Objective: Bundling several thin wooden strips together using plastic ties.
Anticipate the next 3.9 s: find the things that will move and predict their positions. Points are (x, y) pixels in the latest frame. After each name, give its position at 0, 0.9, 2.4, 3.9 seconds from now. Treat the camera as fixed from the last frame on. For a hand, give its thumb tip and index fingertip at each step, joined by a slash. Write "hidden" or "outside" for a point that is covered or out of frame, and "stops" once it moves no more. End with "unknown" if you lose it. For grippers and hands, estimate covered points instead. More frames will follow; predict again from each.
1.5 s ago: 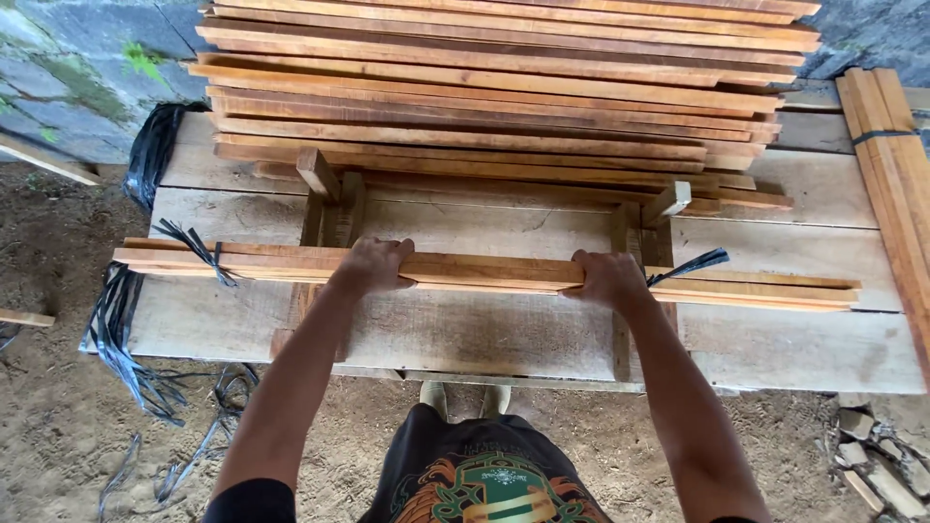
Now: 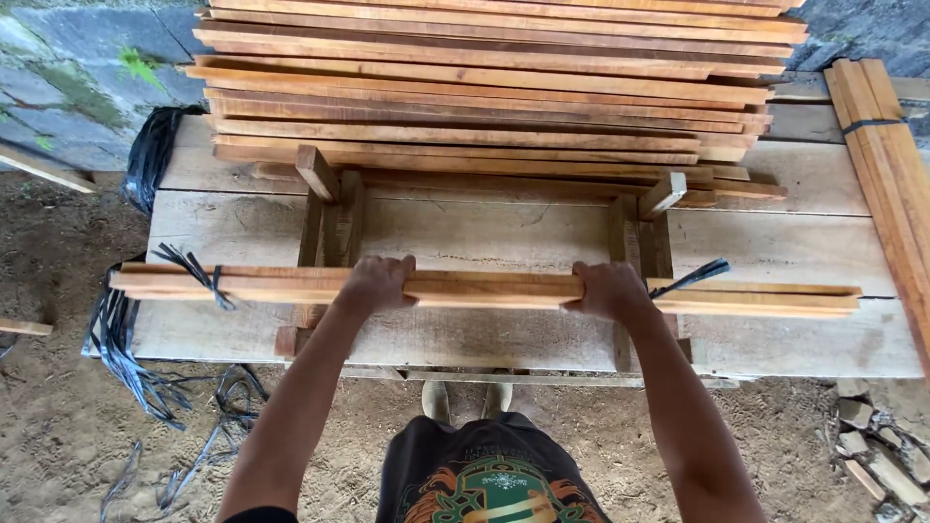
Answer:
tied bundle of wooden strips: (487, 289) (492, 263) (481, 251) (502, 235)
left hand: (409, 297)/(405, 267) (414, 263)/(412, 232) (412, 260)/(404, 225) (449, 252)/(445, 249)
right hand: (568, 303)/(582, 281) (550, 268)/(567, 235) (536, 256)/(554, 223) (588, 226)/(623, 223)

